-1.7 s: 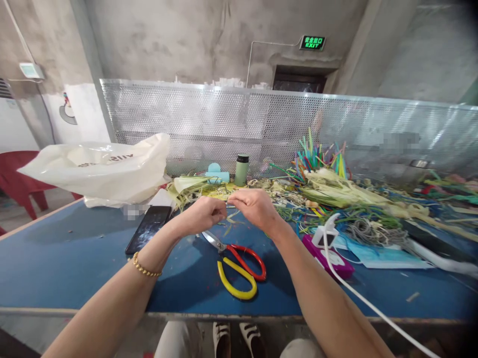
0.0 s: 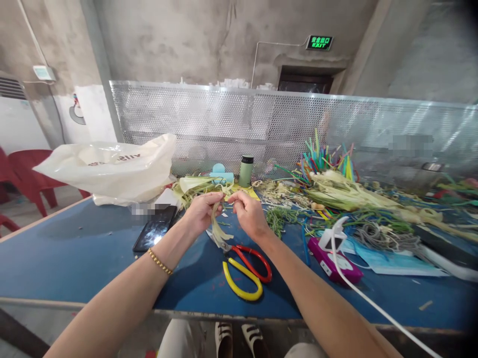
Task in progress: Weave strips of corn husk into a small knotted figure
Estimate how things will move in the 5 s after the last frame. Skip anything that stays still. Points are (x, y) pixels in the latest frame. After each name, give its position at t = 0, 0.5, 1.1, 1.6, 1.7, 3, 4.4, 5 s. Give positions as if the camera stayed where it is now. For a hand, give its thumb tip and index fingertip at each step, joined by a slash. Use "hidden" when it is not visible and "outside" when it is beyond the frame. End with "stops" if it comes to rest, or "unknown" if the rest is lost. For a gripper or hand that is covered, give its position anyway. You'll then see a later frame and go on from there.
woven corn husk figure: (221, 202) (221, 200) (223, 200) (228, 200) (226, 201) (224, 203) (230, 204) (230, 207)
left hand: (225, 196)/(224, 196) (228, 196)/(224, 197) (228, 195)/(224, 197) (234, 197)/(230, 201) (231, 193)/(229, 200) (235, 198)/(234, 200) (233, 212)/(231, 213) (232, 210)/(231, 208)
right hand: (237, 201)/(228, 201) (227, 203)/(228, 208) (228, 197)/(232, 206) (233, 195)/(235, 199) (233, 194)/(236, 200) (230, 198)/(237, 208) (235, 198)/(235, 207) (235, 211)/(233, 215)

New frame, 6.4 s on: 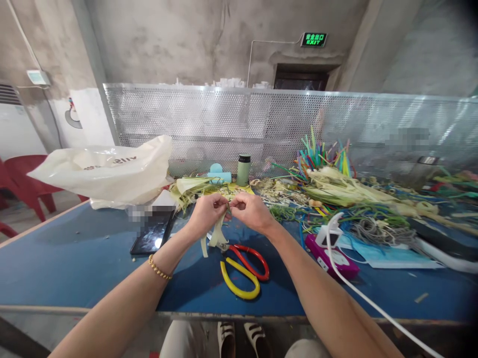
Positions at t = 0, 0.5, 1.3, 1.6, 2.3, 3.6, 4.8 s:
woven corn husk figure: (227, 208) (227, 207) (228, 205) (226, 206) (228, 211) (225, 222) (223, 211)
left hand: (226, 208)/(230, 209) (226, 208)/(229, 206) (228, 205)/(230, 205) (223, 202)/(224, 204) (225, 204)/(222, 209) (226, 224)/(223, 224) (224, 209)/(224, 209)
right hand: (234, 210)/(232, 210) (233, 205)/(231, 209) (233, 205)/(228, 206) (233, 205)/(233, 208) (230, 211)/(232, 213) (228, 220)/(234, 220) (224, 210)/(224, 209)

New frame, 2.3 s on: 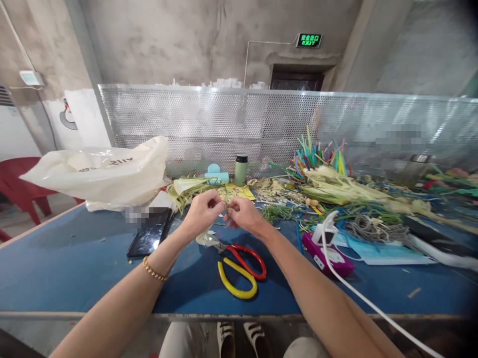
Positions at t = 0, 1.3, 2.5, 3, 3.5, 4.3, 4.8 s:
woven corn husk figure: (225, 211) (222, 223) (220, 211) (222, 211) (223, 210) stops
left hand: (222, 204)/(219, 210) (224, 224)/(221, 224) (222, 209)/(221, 209) (224, 209)/(220, 201) (221, 207)/(223, 209) (226, 208)/(223, 208) (222, 209)/(221, 213)

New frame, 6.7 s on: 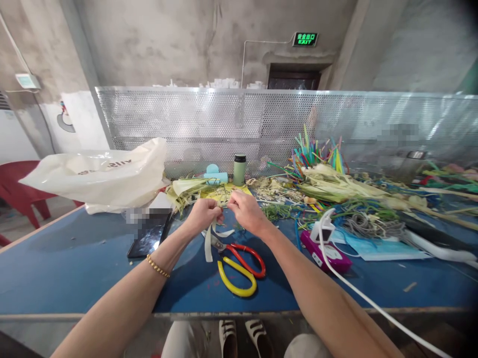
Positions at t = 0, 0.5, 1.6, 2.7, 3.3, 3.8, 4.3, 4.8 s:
woven corn husk figure: (223, 209) (218, 209) (203, 200) (208, 198) (211, 200) (209, 196) stops
red and yellow scissors: (235, 262) (235, 262) (246, 255) (228, 230) (228, 229) (239, 230) (243, 239) (244, 241)
left hand: (219, 212)/(221, 216) (219, 204)/(217, 210) (206, 194)/(206, 194) (208, 194)/(207, 191) (213, 197)/(213, 193) (209, 192)/(205, 194) (210, 192)/(208, 193) (210, 193)/(209, 193)
right hand: (230, 204)/(232, 209) (236, 204)/(236, 209) (248, 263)/(240, 253) (216, 227)/(225, 223) (223, 226)/(230, 219) (226, 225)/(234, 226) (238, 227)/(239, 240) (236, 230)/(237, 243)

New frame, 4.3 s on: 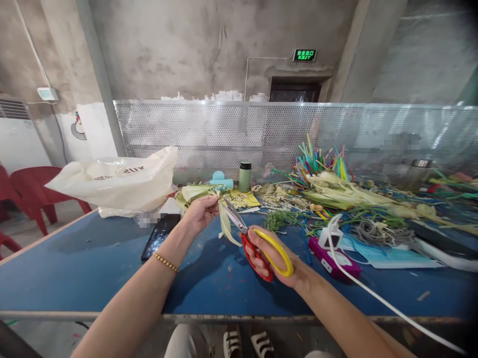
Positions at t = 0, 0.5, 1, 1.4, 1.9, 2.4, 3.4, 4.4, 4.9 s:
woven corn husk figure: (220, 200) (220, 201) (220, 200) (220, 200) (220, 201) (197, 194) (215, 204) (235, 203) (255, 194)
red and yellow scissors: (255, 242) (256, 243) (256, 244) (253, 241) (256, 238) (255, 240) hidden (297, 234) (297, 234)
left hand: (219, 197)/(218, 199) (220, 198)/(219, 198) (219, 198)/(220, 198) (219, 200)/(221, 199) (220, 201)/(221, 200) (200, 188)/(200, 189) (219, 201)/(218, 202) (239, 204)/(241, 212) (242, 208)/(238, 217)
right hand: (249, 230)/(249, 244) (247, 233)/(247, 247) (247, 232)/(250, 247) (244, 231)/(249, 244) (247, 230)/(250, 232) (247, 234)/(248, 227) unknown

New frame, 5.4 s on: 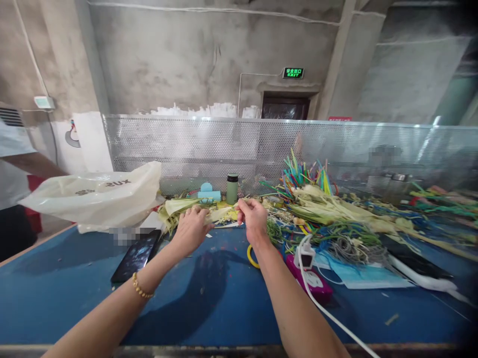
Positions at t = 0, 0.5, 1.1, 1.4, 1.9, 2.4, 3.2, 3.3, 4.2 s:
woven corn husk figure: (239, 206) (226, 210) (218, 221) (212, 242) (209, 247) (204, 241) (212, 246) (211, 247) (212, 254)
pale corn husk strip: hidden (203, 203) (200, 214) (211, 229) (220, 236) (217, 223) (230, 221) (230, 221) (232, 230)
left hand: (219, 224)/(213, 219) (214, 199)/(221, 200) (209, 220)/(206, 231) (220, 244)/(219, 253) (219, 241)/(217, 248) (210, 231)/(211, 234) (219, 237)/(219, 243) (219, 238)/(219, 242) (220, 242)/(219, 247)
right hand: (240, 199)/(242, 205) (223, 209)/(224, 213) (219, 217)/(217, 225) (212, 237)/(218, 244) (227, 236)/(225, 234) (259, 210)/(257, 212) (228, 226)/(229, 226) (221, 232)/(222, 224) (217, 239)/(220, 245)

